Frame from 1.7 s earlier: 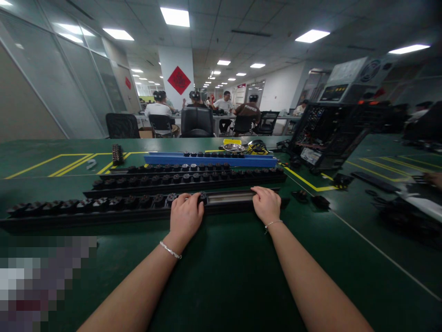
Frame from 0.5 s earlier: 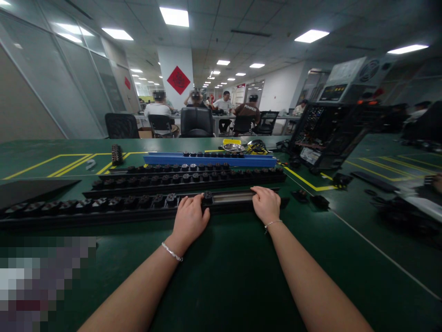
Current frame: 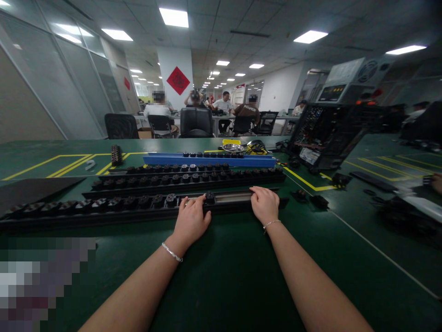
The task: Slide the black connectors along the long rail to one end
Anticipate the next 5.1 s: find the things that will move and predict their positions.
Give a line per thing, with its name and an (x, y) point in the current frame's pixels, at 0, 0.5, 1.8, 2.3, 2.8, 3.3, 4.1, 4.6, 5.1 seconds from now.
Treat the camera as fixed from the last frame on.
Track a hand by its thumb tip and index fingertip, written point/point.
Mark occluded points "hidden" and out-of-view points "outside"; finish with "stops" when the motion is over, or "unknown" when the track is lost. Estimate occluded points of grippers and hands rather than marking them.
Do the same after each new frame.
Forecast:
black socket connector: (210, 196) (211, 197) (216, 196) (217, 197) (223, 195) (226, 196) (230, 195) (234, 194) (238, 194)
right hand: (256, 194)/(249, 190) (233, 197)/(229, 199) (213, 199)/(216, 192) (216, 198)/(218, 193) (222, 197)/(224, 193) (226, 197)/(227, 193) (228, 196)/(230, 193) (231, 195)/(233, 192) (235, 195)/(236, 192)

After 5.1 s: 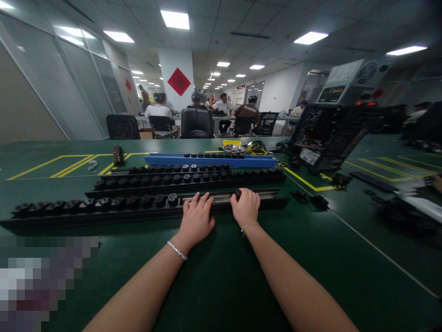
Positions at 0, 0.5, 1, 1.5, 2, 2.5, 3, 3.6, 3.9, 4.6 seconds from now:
black socket connector: (238, 194) (242, 194) (243, 194) (248, 193) (261, 193) (271, 192) (279, 191) (291, 191) (304, 195) hidden
right hand: (236, 195)/(237, 192) (239, 195)/(240, 192) (238, 194)/(242, 192) (244, 194)/(247, 192) (256, 192)/(259, 192) (267, 192)/(269, 190) (274, 191)/(276, 189) (284, 190)/(289, 188) (296, 195)/(300, 193) (301, 202)/(310, 198)

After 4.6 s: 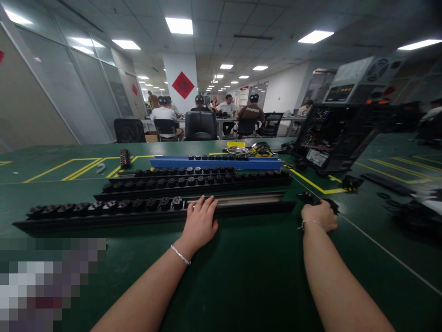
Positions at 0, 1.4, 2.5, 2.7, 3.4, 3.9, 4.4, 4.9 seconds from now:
black socket connector with shiny face: (177, 201) hidden (189, 198) (192, 199) (197, 199) (201, 198) (204, 198) (208, 200)
left hand: (215, 219)/(218, 201) (201, 204)/(197, 198) (205, 207)/(197, 198) (206, 207)/(199, 198) (209, 209)/(206, 197) (211, 210)/(208, 198) (212, 211)/(210, 198) (209, 212)/(205, 196)
right hand: (309, 205)/(319, 202) (264, 193)/(258, 192) stops

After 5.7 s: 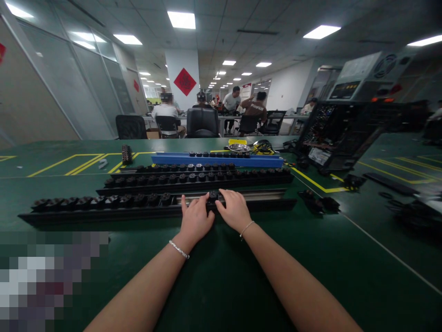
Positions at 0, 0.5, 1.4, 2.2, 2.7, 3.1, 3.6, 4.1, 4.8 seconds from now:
black socket connector with shiny face: (213, 196) (217, 197) (220, 197) (221, 196) (225, 196) (229, 196) (235, 195) (240, 194) (248, 194)
right hand: (219, 201)/(219, 191) (214, 200)/(217, 194) (219, 198)/(221, 195) (219, 198)/(222, 194) (222, 197)/(224, 194) (226, 196)/(229, 194) (232, 196)/(234, 194) (238, 195)/(239, 195) (244, 195)/(246, 195)

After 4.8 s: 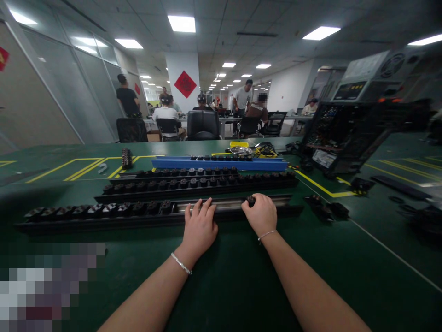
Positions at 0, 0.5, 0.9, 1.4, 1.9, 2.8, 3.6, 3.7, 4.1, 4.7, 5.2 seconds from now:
black socket connector with shiny face: (251, 200) (258, 200) (261, 199) (269, 198) (275, 198) (283, 198) (293, 198) (294, 198) (298, 197) (309, 197) (315, 199)
right hand: (248, 201)/(250, 202) (255, 200)/(256, 201) (257, 199)/(260, 200) (266, 198)/(267, 199) (270, 198)/(272, 198) (278, 197)/(280, 197) (286, 197)/(287, 196) (287, 197)/(288, 195) (291, 197)/(294, 192) (301, 196)/(303, 192) (307, 198)/(307, 194)

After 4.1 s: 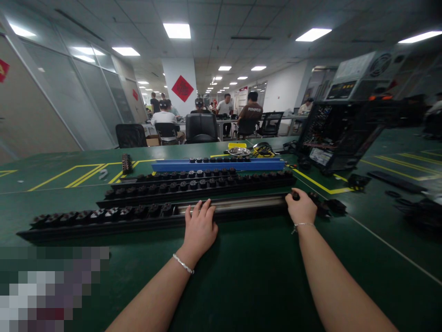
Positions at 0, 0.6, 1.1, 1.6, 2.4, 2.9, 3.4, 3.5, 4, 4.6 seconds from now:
black socket connector with shiny face: (296, 195) (306, 195) (312, 196) (308, 192) stops
black socket connector: (167, 207) (167, 207) (167, 207) (167, 207) hidden hidden (174, 207) (174, 206) (179, 205) (184, 205)
right hand: (289, 195)/(291, 190) (299, 194)/(300, 190) (305, 196)/(305, 191) (303, 195)/(304, 188) (286, 193)/(281, 186) (260, 200)/(255, 194) stops

